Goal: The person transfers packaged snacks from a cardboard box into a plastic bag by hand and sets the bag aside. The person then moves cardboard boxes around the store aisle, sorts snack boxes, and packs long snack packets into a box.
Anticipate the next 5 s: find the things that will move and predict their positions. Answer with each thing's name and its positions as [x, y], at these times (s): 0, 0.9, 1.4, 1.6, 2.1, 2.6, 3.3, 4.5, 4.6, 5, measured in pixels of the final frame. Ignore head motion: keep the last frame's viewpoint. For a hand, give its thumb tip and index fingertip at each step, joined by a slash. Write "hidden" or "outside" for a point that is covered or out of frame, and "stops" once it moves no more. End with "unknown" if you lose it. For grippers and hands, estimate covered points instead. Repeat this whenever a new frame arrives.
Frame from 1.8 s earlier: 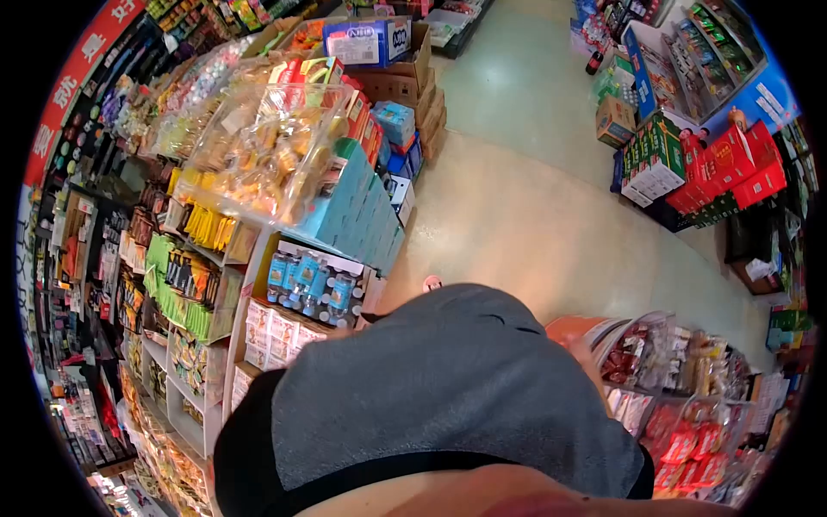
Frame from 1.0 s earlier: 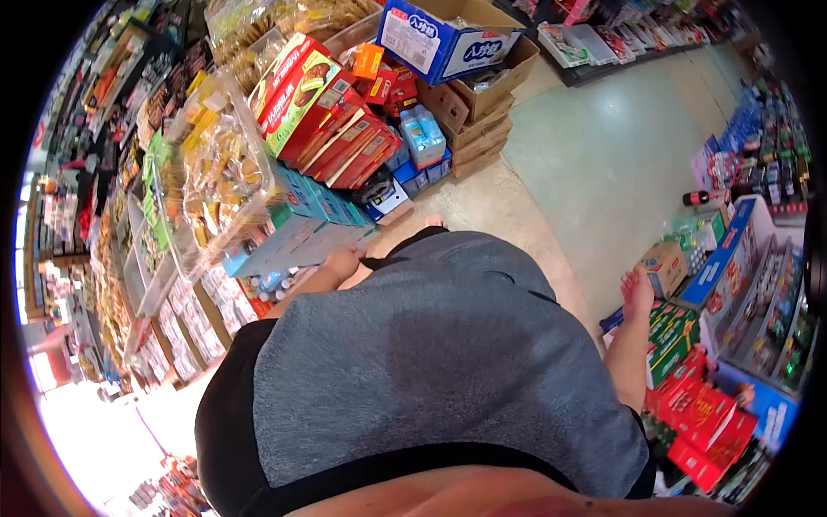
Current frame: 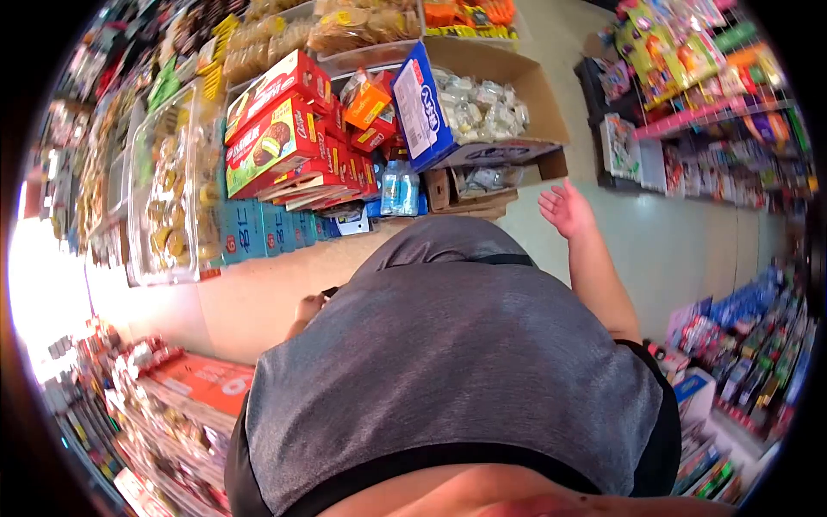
blue-sided cardboard box of white and yellow wrapped snacks: [478, 103] [480, 102] [486, 177] [466, 195] [383, 250] [380, 288] [358, 298] [387, 302] [391, 296] [417, 286]
brown cardboard box of square-packed cakes: [494, 174] [494, 174] [494, 174] [494, 174] [494, 174] [494, 174] [494, 174] [595, 216] [604, 237] [619, 291]
left hand: [324, 297]/[325, 303] [413, 371]/[411, 370] [375, 348]/[382, 349] [396, 329]/[401, 324] [320, 372]/[325, 369] [344, 414]/[331, 403] [401, 409]/[402, 407] [384, 397]/[385, 397] [378, 392]/[378, 392] [389, 382]/[389, 381]
right hand: [565, 181]/[551, 192] [528, 135]/[520, 126] [568, 217]/[566, 203] [556, 233]/[554, 216] [496, 304]/[488, 274] [507, 299]/[489, 283] [568, 164]/[565, 188] [615, 269]/[607, 266] [614, 290]/[607, 287] [612, 330]/[605, 325]

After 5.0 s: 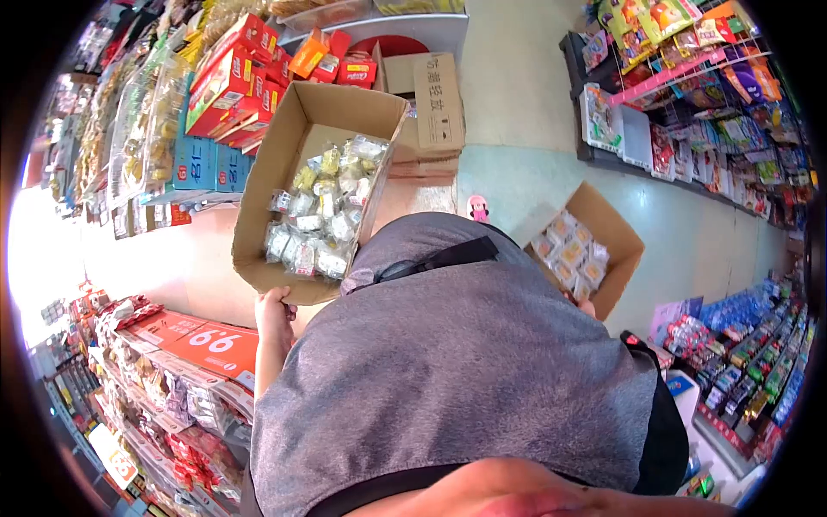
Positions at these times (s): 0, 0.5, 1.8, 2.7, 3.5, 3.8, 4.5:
blue-sided cardboard box of white and yellow wrapped snacks: [320, 191] [418, 104] [458, 80] [444, 86] [435, 85] [435, 85] hidden
brown cardboard box of square-packed cakes: [584, 252] [621, 224] [638, 231] [649, 240] [634, 138] [583, 57] [445, 71]
left hand: [285, 288]/[285, 289] [376, 190]/[375, 195] [452, 134]/[450, 134] [425, 138]/[425, 139] [393, 204]/[392, 207] [440, 100]/[448, 110] [341, 153]/[344, 134]
right hand: [575, 295]/[567, 289] [609, 272]/[601, 267] [629, 287]/[620, 281] [628, 297]/[620, 290] [651, 208]/[647, 206] [646, 122]/[641, 118] [565, 130]/[549, 116]

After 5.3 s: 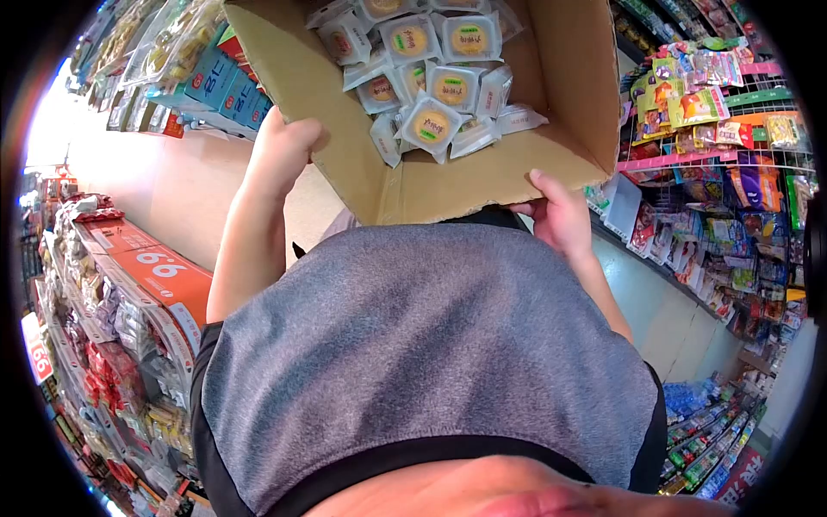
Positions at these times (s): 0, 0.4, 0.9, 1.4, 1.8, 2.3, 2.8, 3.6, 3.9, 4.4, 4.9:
brown cardboard box of square-packed cakes: [433, 97] [428, 97] [428, 96] [430, 87] [430, 92] [412, 77] [384, 66] [145, 206] [126, 245] [100, 260] [102, 288]
left hand: [318, 126]/[331, 111] [316, 126]/[326, 103] [314, 128]/[324, 105] [316, 127]/[325, 118] [315, 134]/[325, 117] [302, 148]/[310, 124] [275, 163]/[281, 134] [170, 286]/[157, 261] [160, 319]/[153, 299] [134, 317]/[121, 305] [136, 331]/[131, 332]
right hand: [536, 171]/[527, 158] [536, 166]/[527, 154] [538, 161]/[526, 151] [620, 240]/[618, 213] [530, 410]/[486, 454] [441, 24]/outside [384, 29]/outside [170, 247]/[164, 224] [162, 296]/[140, 285] [152, 283]/[130, 294] [145, 295]/[134, 312]

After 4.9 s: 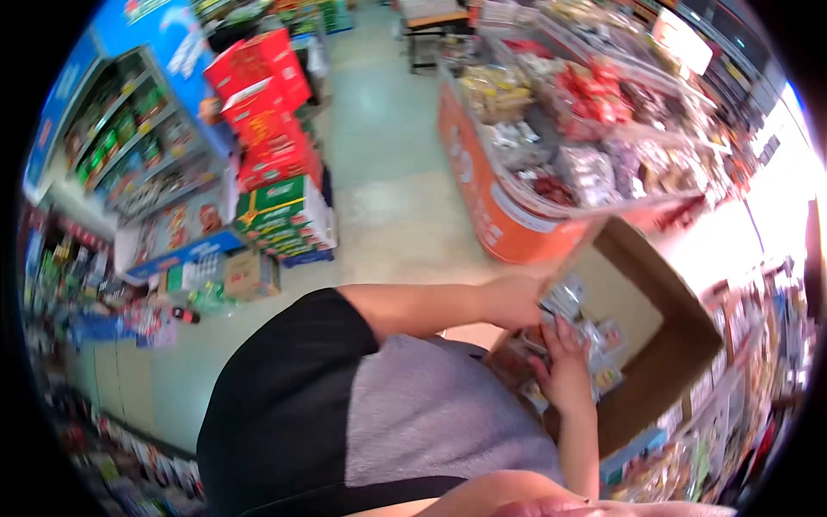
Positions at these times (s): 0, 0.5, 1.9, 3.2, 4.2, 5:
brown cardboard box of square-packed cakes: [607, 333] [630, 269] [722, 284] [742, 314] [744, 327] [756, 318]
translucent plastic bag: hidden hidden hidden hidden [758, 279] [750, 318]
left hand: [533, 316]/[550, 289] [568, 231]/[578, 230] [725, 233]/[726, 238] [754, 226]/[755, 226] [760, 279]/[758, 278] [749, 313]/[747, 313]
right hand: [535, 361]/[550, 324] [654, 345]/[689, 345] [728, 322]/[727, 324] [748, 299]/[746, 302] [754, 306]/[749, 311] [759, 291]/[754, 291]

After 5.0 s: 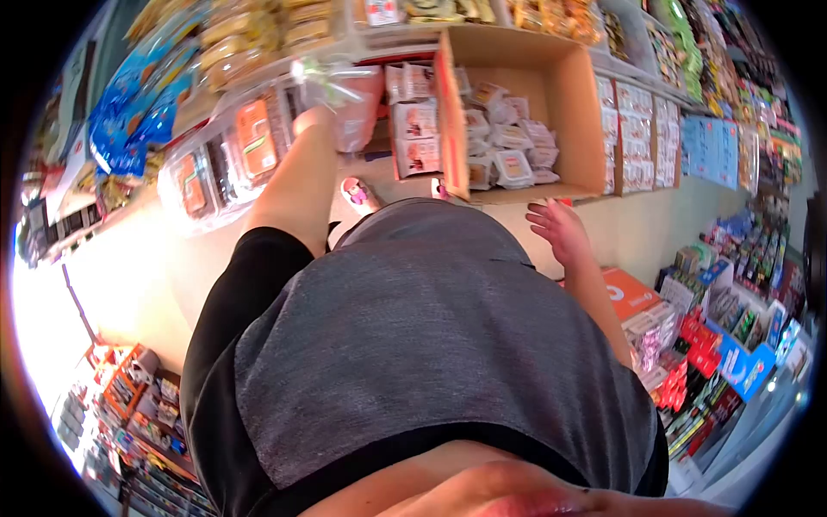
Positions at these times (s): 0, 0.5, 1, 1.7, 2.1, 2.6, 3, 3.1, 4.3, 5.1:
translucent plastic bag: [323, 97] [388, 135] [470, 197] [440, 218] [476, 187] [393, 186] [475, 196] [483, 203] [583, 196] [576, 316]
handful of square-packed cakes: hidden hidden hidden hidden hidden [463, 140] [458, 145] [452, 147] [547, 104] [602, 233]
left hand: [333, 113]/[332, 118] [398, 162]/[393, 162] [496, 251]/[489, 244] [292, 241]/[303, 234] [314, 234]/[305, 207] [425, 305]/[425, 312] [435, 338]/[440, 330] [434, 361]/[445, 350] [568, 275]/[557, 250] [550, 401]/[523, 415]
right hand: [552, 200]/[540, 202] [551, 212]/[543, 216] [517, 185]/[511, 190] [541, 184]/[552, 173] [554, 147]/[536, 123] [456, 148]/[445, 121] [458, 154]/[454, 134] [454, 153]/[450, 136] [539, 138]/[533, 88] [514, 172]/[491, 136]

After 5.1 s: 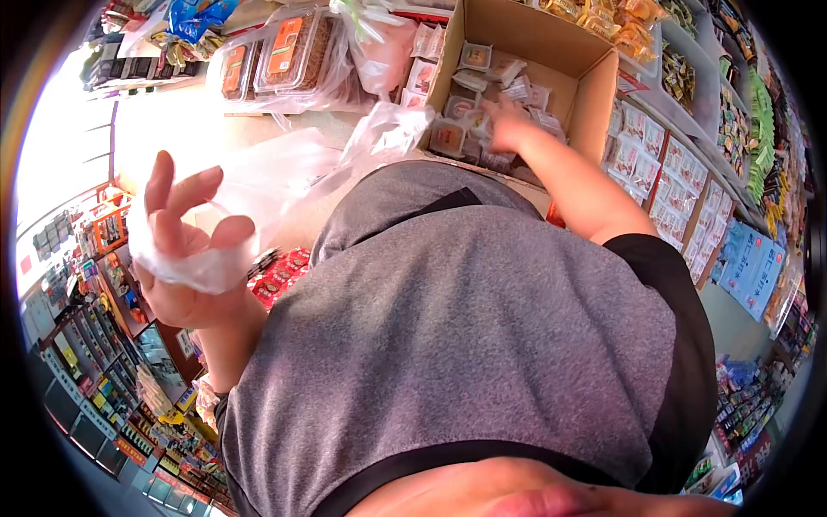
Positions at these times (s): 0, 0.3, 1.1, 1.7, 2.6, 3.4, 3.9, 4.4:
translucent plastic bag: [297, 174] [296, 164] [312, 152] [292, 119] [329, 115] [297, 118] [331, 81] [319, 103]
handful of square-packed cakes: [389, 95] [333, 165] [336, 140] [326, 112] [353, 107] hidden hidden hidden
handful of square-packed cakes: hidden hidden hidden hidden hidden [496, 132] [349, 115] [311, 119]
left hand: [213, 247]/[146, 174] [305, 250]/[177, 104] [272, 228]/[165, 113] [311, 202]/[198, 89] [333, 179]/[257, 87] [327, 190]/[237, 78] [375, 191]/[292, 50] [317, 180]/[237, 91]
right hand: [495, 151]/[485, 107] [518, 115]/[514, 87] [478, 105]/[491, 75] [462, 143]/[441, 113] [494, 137]/[505, 107] [503, 147]/[496, 110] [335, 172]/[314, 128] [513, 86]/[536, 53]

